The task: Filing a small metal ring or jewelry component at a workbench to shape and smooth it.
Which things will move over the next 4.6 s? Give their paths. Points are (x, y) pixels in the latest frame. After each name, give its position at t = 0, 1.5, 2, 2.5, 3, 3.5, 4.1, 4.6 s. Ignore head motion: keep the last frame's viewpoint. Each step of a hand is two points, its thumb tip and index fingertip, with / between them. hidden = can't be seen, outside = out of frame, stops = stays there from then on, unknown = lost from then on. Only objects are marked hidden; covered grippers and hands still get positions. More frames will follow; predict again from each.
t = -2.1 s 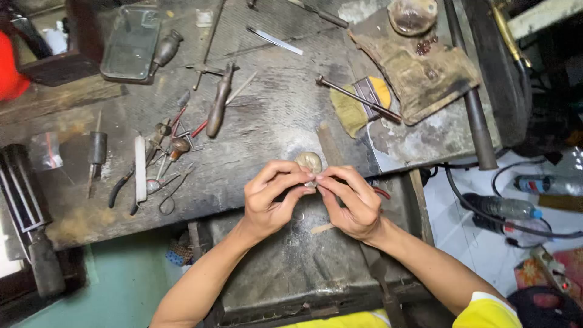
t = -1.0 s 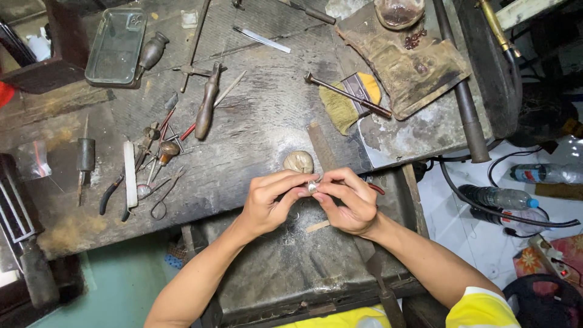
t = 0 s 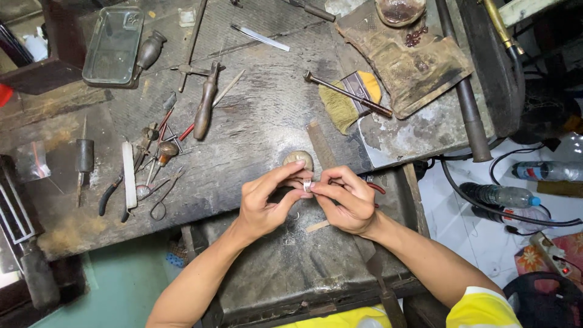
small silver ring: (308, 186) (310, 188) (309, 189) (308, 190) (306, 188) (306, 186) (298, 180) (298, 171)
left hand: (307, 190)/(305, 165) (304, 189)/(308, 180) (307, 192)/(314, 183) (307, 193)/(309, 187) (306, 196)/(303, 194) (307, 194)/(304, 195) (299, 186)/(295, 186) (303, 177)/(294, 172)
right hand: (314, 185)/(310, 189) (312, 192)/(312, 194) (311, 192)/(312, 193) (313, 188)/(312, 187) (311, 189)/(312, 185) (312, 187)/(310, 183) (312, 186)/(307, 180) (335, 181)/(331, 173)

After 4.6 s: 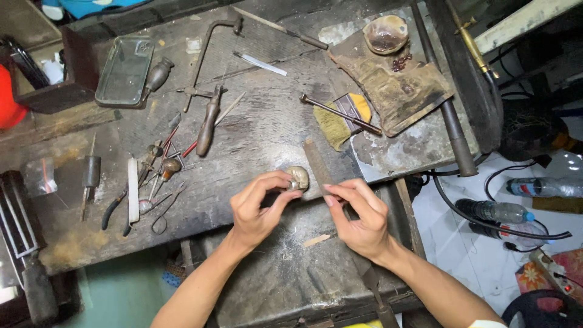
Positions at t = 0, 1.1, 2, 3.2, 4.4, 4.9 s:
large flat metal file: (348, 230) (334, 245) (308, 194) (345, 222) (350, 237) (350, 237)
jeweler's saw with wooden handle: (210, 91) (210, 91) (210, 91) (210, 91) (178, 123) (128, 175)
wide yellow-handled brush: (343, 118) (343, 118) (343, 118) (343, 118) (313, 109) (157, 163)
small thin-handled hammer: (341, 114) (341, 114) (341, 114) (341, 114) (320, 89) (176, 132)
left hand: (299, 190)/(290, 185) (298, 187)/(297, 182) (295, 189)/(295, 188) (298, 187)/(297, 183) (190, 146)/(181, 149) (149, 197)/(137, 200)
right hand: (328, 194)/(324, 186) (351, 290)/(346, 266) (316, 212)/(308, 188) (349, 252)/(353, 228) (310, 132)/(307, 92) (157, 177)/(180, 128)

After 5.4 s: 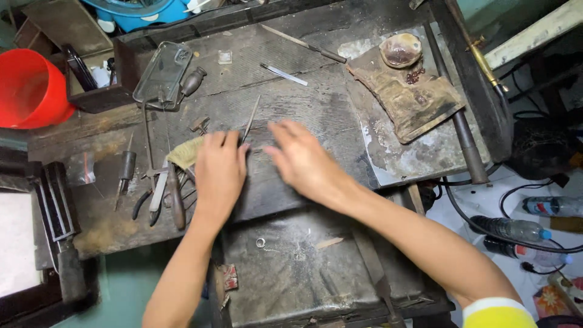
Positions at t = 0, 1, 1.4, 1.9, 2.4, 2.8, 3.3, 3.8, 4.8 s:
jeweler's saw with wooden handle: (163, 167) (163, 167) (163, 167) (163, 167) (163, 167) (163, 167) (174, 125) (154, 159) (162, 179)
wide yellow-handled brush: (189, 153) (221, 171) stops
small thin-handled hammer: (204, 132) (223, 162) stops
clear phone case: (163, 75) (183, 55) (176, 17) (194, 32) hidden hidden hidden hidden hidden
dark bulb-shaped tool handle: (192, 82) (192, 82) (192, 82) (192, 82) (192, 82) (192, 82) (192, 82) (192, 82) (159, 92)
red-handled needle file: (248, 128) (211, 129) stops
left hand: (247, 146)/(239, 136) (189, 76)/(178, 72) (173, 2)/(162, 5) (165, 16)/(167, 23) outside outside (193, 122)/(176, 130) (166, 156)/(155, 173) (177, 93)/(161, 87)
right hand: (266, 151)/(269, 127) (386, 199)/(388, 182) (399, 207)/(401, 186) (402, 219)/(403, 199) (403, 223)/(407, 201) (405, 231)/(406, 211) (387, 225)/(386, 208) (385, 226)/(384, 209) (382, 226)/(381, 208)

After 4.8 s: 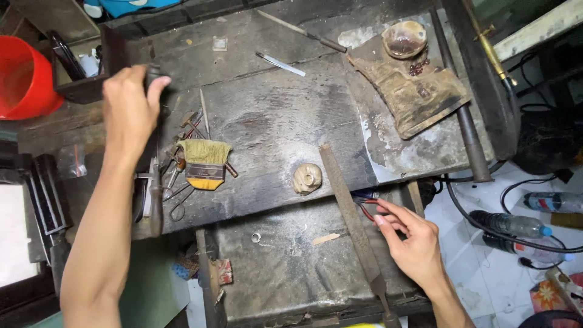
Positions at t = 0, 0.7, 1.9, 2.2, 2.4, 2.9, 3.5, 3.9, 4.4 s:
large flat metal file: (358, 232) (358, 232) (358, 232) (356, 227) (356, 226) (354, 226) (346, 244) (331, 224) (330, 187)
dark bulb-shaped tool handle: (150, 77) (170, 146) (155, 141) stops
left hand: (169, 79)/(153, 72) (161, 150)/(153, 147) (234, 171)/(227, 170) (303, 198)/(292, 173) (312, 180)/(306, 169) (310, 179)/(307, 177) (307, 178)/(307, 175) (305, 177)/(307, 173) (313, 177)/(311, 175)
right hand: (379, 220)/(378, 201) (378, 224)/(378, 205) (358, 237)/(364, 211) (347, 256)/(365, 218) (348, 257)/(361, 223) (352, 253)/(358, 224) (359, 276)/(356, 251) (337, 250)/(336, 226) (337, 200)/(331, 177)

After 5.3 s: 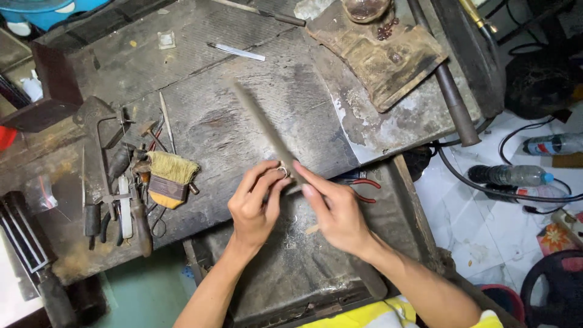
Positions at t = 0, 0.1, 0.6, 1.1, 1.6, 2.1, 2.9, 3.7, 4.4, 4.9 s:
large flat metal file: (303, 182) (325, 191) (310, 207) (338, 227) (300, 185) (333, 247) (332, 247) (333, 246) (334, 223) (305, 193)
right hand: (306, 190)/(298, 163) (330, 211)/(325, 186) (314, 223)/(309, 198) (347, 251)/(344, 224) (302, 195)/(293, 169) (346, 275)/(338, 254) (343, 271)/(337, 248) (347, 275)/(341, 251) (343, 245)/(338, 218) (307, 206)/(299, 179)

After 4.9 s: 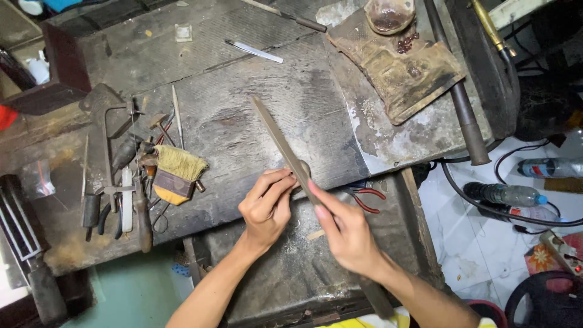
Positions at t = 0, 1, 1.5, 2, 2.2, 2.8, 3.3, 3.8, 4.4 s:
large flat metal file: (316, 199) (328, 204) (325, 222) (346, 252) (334, 242) (342, 256) (312, 193) (328, 229) (338, 254)
right hand: (318, 212)/(311, 183) (332, 220)/(328, 192) (328, 239)/(323, 211) (354, 278)/(352, 249) (340, 264)/(338, 235) (353, 283)/(350, 256) (313, 199)/(304, 171) (330, 248)/(330, 220) (349, 281)/(345, 257)

